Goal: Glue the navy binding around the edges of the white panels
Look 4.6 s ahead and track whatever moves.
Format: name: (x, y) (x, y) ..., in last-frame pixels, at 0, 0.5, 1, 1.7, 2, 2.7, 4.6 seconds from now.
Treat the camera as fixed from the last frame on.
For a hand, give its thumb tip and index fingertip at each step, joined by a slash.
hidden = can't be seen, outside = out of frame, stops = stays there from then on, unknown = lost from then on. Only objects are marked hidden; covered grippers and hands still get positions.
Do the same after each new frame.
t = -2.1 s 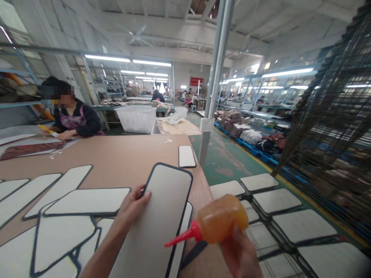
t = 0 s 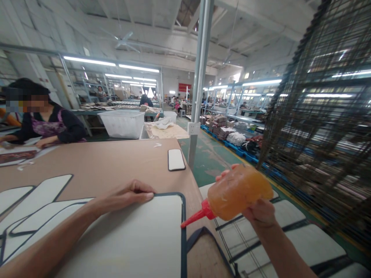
amber glue bottle with red nozzle: (237, 192) (237, 197) (238, 198) (235, 190) (231, 188) (220, 190) (219, 217)
white panel with navy binding: (130, 243) (120, 243) (122, 238) (140, 218) (142, 214) (139, 219) (134, 227)
left hand: (154, 198)/(154, 206) (152, 193)/(152, 203) (147, 189)/(145, 199) (146, 186)/(150, 191) (146, 186)/(149, 191) (144, 184)/(146, 189) (145, 168)/(145, 172)
right hand: (252, 196)/(236, 167) (252, 202)/(237, 172) (253, 203)/(240, 172) (247, 199)/(248, 173) (241, 196)/(244, 173) (229, 195)/(232, 171) (224, 225)/(216, 192)

